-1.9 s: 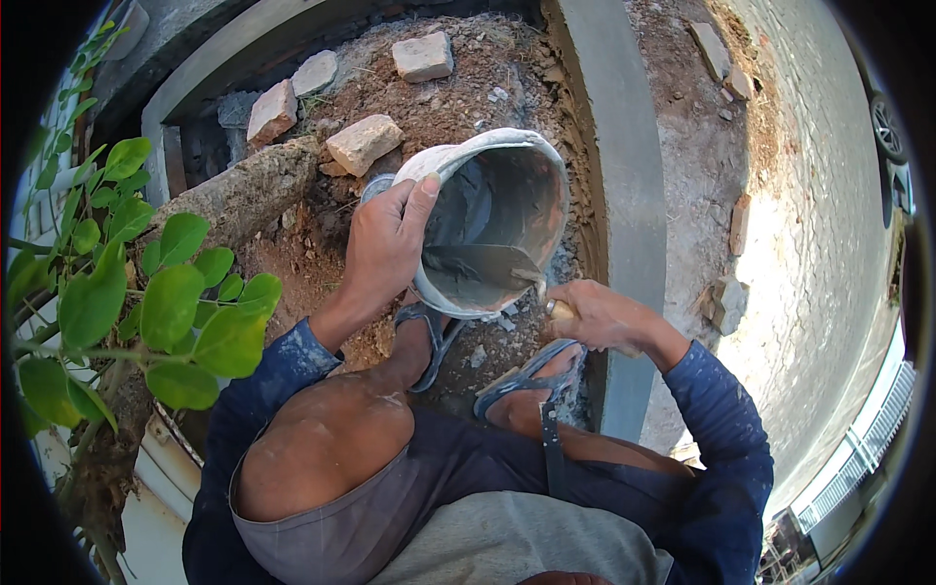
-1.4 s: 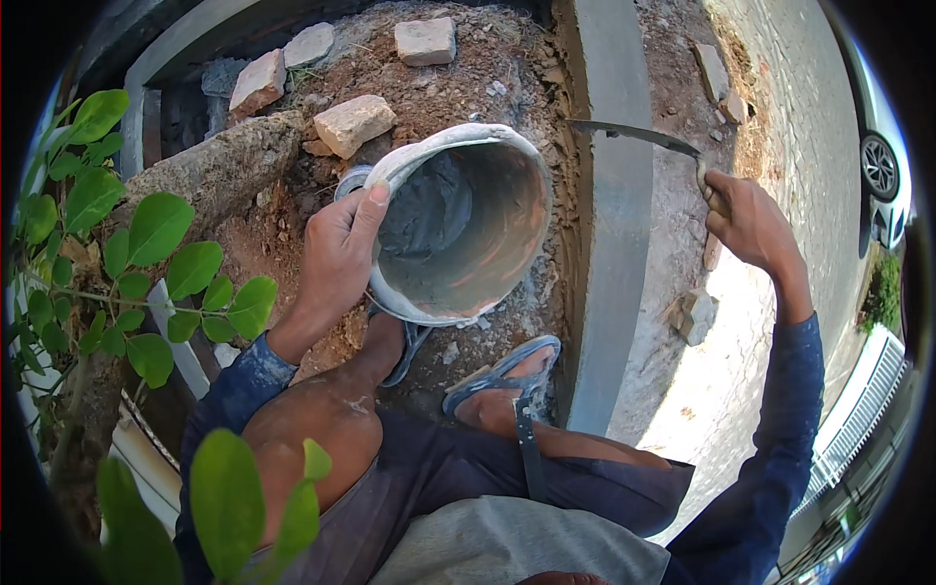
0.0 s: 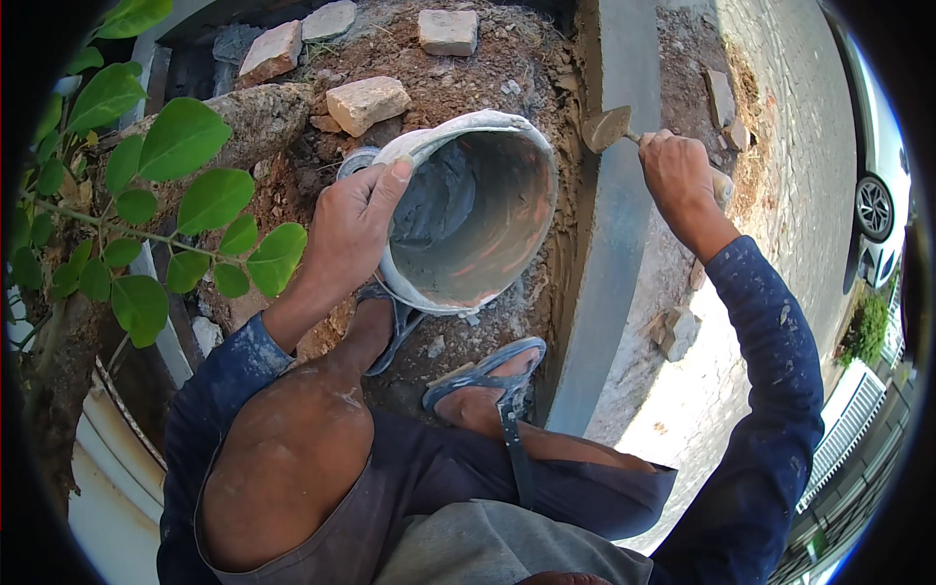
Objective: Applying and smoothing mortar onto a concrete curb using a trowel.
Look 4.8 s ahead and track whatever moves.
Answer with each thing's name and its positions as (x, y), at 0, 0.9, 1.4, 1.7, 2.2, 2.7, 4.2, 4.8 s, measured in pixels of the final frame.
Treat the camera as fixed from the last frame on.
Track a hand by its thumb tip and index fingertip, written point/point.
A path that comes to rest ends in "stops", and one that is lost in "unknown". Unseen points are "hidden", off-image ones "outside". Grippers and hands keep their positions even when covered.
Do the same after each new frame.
pointed trowel with wooden handle: (616, 129) (609, 121) (602, 282) (620, 231) (490, 258) (596, 245) (602, 244) (605, 227)
left hand: (405, 162)/(389, 206) (409, 163)/(393, 200) (416, 153)/(403, 187) (424, 151)/(402, 192) (445, 164)/(418, 200) (394, 156)/(388, 182) (393, 161)/(393, 176) (391, 165)/(389, 184)
right hand: (658, 158)/(657, 159) (650, 152)/(652, 152) (648, 309)/(649, 301) (665, 313)/(667, 289) (537, 312)/(542, 304) (659, 328)/(655, 328) (641, 269)/(639, 264) (649, 233)/(651, 230)

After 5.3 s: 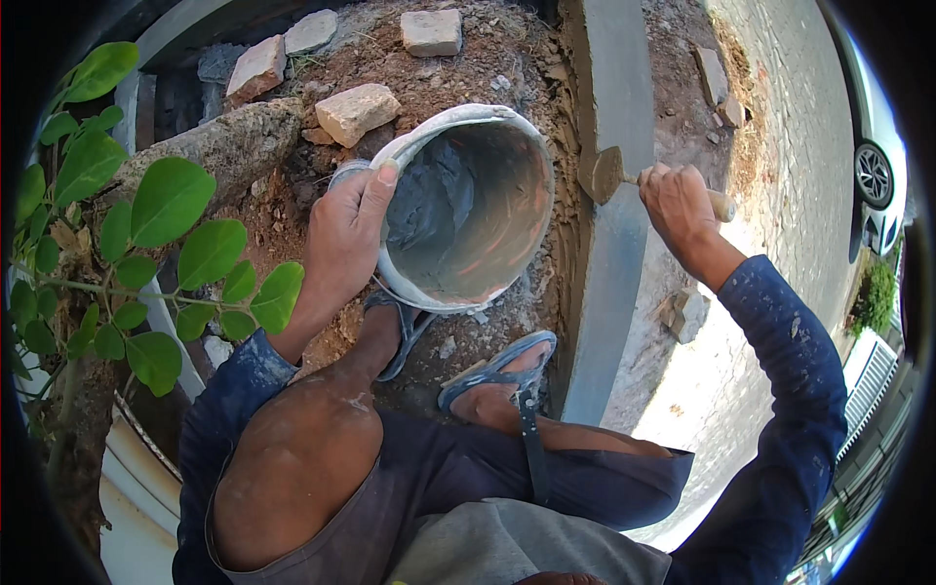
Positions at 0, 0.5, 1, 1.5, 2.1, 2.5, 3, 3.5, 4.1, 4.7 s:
white mortar bucket: (464, 209) (465, 210) (461, 207) (465, 203) (465, 207) (471, 206) (468, 208) (480, 212) (502, 226) (483, 203)
pointed trowel with wooden handle: (613, 175) (599, 14) (603, 112) outside (617, 167) (614, 142) (599, 252) (615, 294) (500, 236) (599, 262)
left hand: (387, 173)/(389, 190) (386, 176)/(387, 203) (389, 175)/(383, 215) (394, 182)/(385, 220) (386, 175)/(381, 213) (387, 169)/(392, 196) (383, 167)/(387, 190) (410, 165)/(406, 191) (469, 181)/(430, 214) (426, 121)/(431, 152)
right hand: (661, 190)/(662, 188) (639, 33)/(640, 35) (644, 123)/(647, 125) (628, 1)/(634, 6) (670, 190)/(671, 189) (663, 176)/(664, 170) (649, 279)/(651, 267) (666, 343)/(668, 336) (533, 301)/(538, 284) (632, 353)/(630, 345)

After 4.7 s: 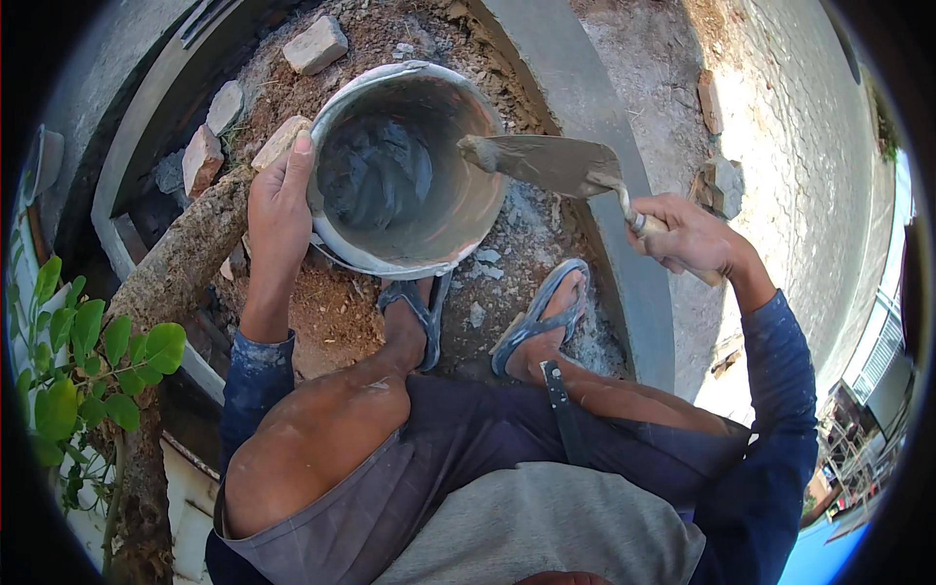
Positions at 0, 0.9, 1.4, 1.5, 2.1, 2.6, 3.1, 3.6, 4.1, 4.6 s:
white mortar bucket: (408, 170) (411, 171) (412, 170) (410, 171) (409, 171) (416, 167) (411, 170) (414, 167) (411, 169) (439, 177)
pointed trowel with wooden handle: (567, 167) (580, 182) (625, 280) (611, 256) (597, 190) (575, 145) (537, 81) (619, 248) (616, 247) (625, 245)
left hand: (307, 134)/(339, 153) (310, 134)/(339, 161) (310, 130)/(340, 154) (311, 134)/(339, 161) (309, 133)/(336, 160) (311, 125)/(342, 147) (313, 133)/(340, 164) (310, 133)/(340, 156) (297, 134)/(327, 139) (344, 130)/(368, 163)
right hand: (650, 252)/(646, 243) (648, 203)/(646, 188) (671, 281)/(670, 264) (668, 266)/(666, 248) (654, 190)/(650, 183) (644, 178)/(639, 164) (603, 99)/(601, 94) (663, 260)/(661, 247) (666, 262)/(664, 246) (684, 301)/(686, 289)

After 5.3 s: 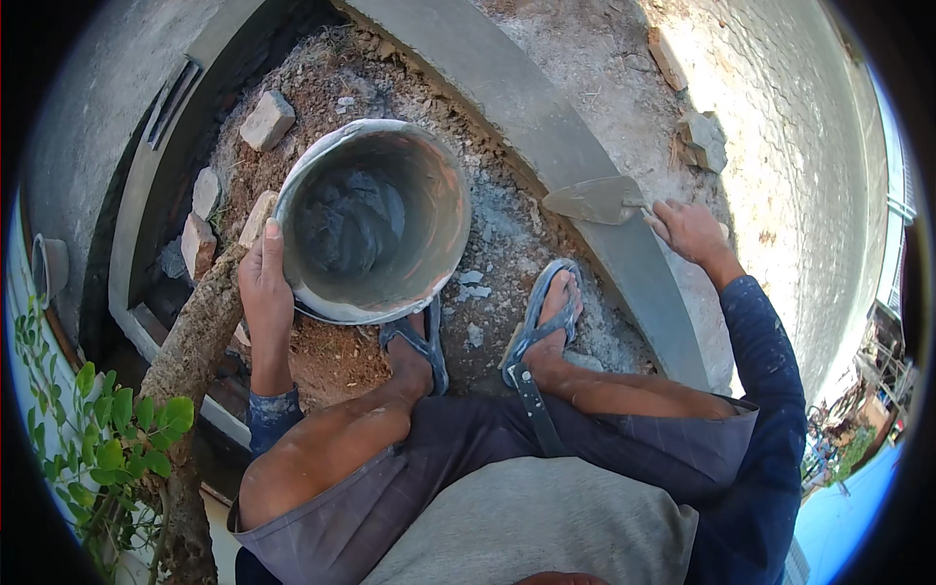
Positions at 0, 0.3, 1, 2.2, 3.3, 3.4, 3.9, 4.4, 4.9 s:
pointed trowel with wooden handle: (607, 202) (572, 133) (545, 128) (488, 14) (524, 58) (523, 75) (470, 39) outside outside
left hand: (268, 224)/(297, 228) (263, 234)/(292, 239) (262, 239)/(291, 243) (267, 240)/(295, 246) (267, 243)/(295, 248) (268, 243)/(295, 249) (268, 241)/(295, 249) (275, 248)/(299, 259) (270, 246)/(297, 268)
right hand: (650, 218)/(661, 213) (619, 151)/(631, 147) (595, 133)/(609, 131) (532, 25)/(550, 25) (572, 70)/(587, 68) (573, 76)/(590, 74) (516, 32)/(534, 31) outside outside

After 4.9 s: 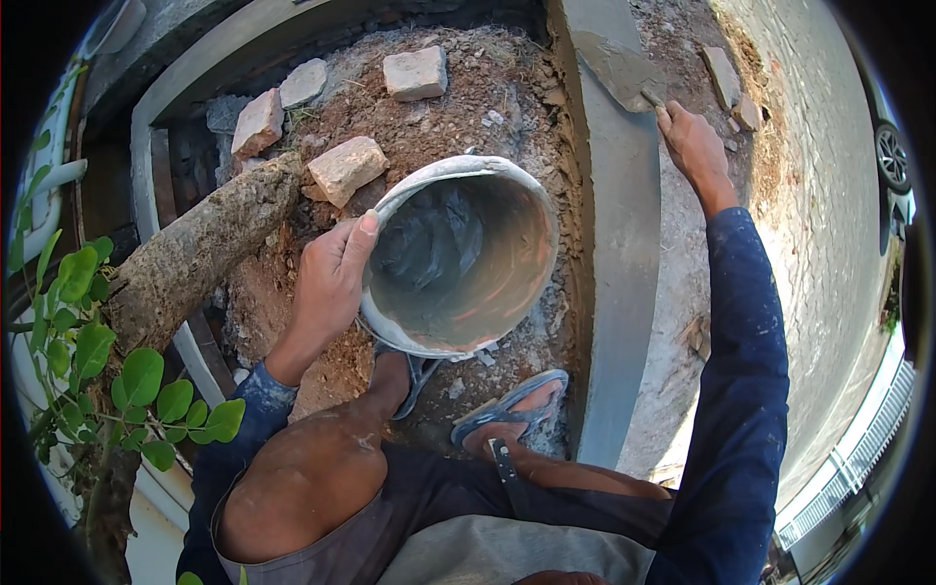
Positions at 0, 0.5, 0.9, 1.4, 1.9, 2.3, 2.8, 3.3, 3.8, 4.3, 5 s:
white mortar bucket: (459, 256) (456, 258) (454, 256) (450, 253) (472, 265) (475, 268) (462, 255) (461, 253) stops
pointed trowel with wooden handle: (626, 76) (611, 59) (572, 183) (599, 334) (525, 269) (506, 245) (561, 238) (625, 71) (613, 51) (626, 24) (618, 3)
left hand: (369, 218)/(369, 250) (366, 223)/(375, 239) (366, 213)/(371, 241) (356, 205)/(363, 227) (390, 222)/(390, 246) (401, 229)/(398, 249) (371, 212)/(379, 230) (366, 217)/(366, 248) (362, 221)/(360, 257) stops
right hand: (662, 109)/(674, 118) (647, 86)/(660, 96) (620, 227)/(633, 244) (622, 373)/(631, 376) (584, 315)/(585, 303) (565, 284)/(563, 267) (600, 286)/(612, 276) (644, 119)/(657, 133) (645, 76)/(661, 98) (640, 50)/(655, 73) (627, 20)/(643, 46)

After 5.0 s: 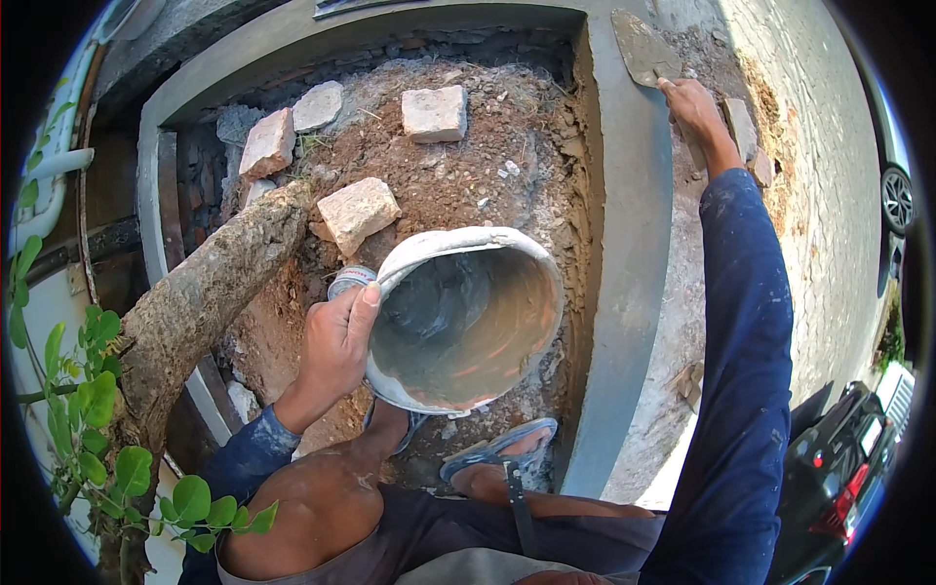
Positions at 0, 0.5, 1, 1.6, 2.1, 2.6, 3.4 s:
pointed trowel with wooden handle: (651, 57) (658, 61) (569, 306) (626, 97) (605, 53) (603, 29) (595, 24)
right hand: (657, 78)/(669, 106) (660, 87)/(669, 115) (616, 345)/(630, 356) (691, 135)/(695, 124) (649, 61)/(653, 68) (639, 32)/(644, 42) (637, 23)/(637, 29)

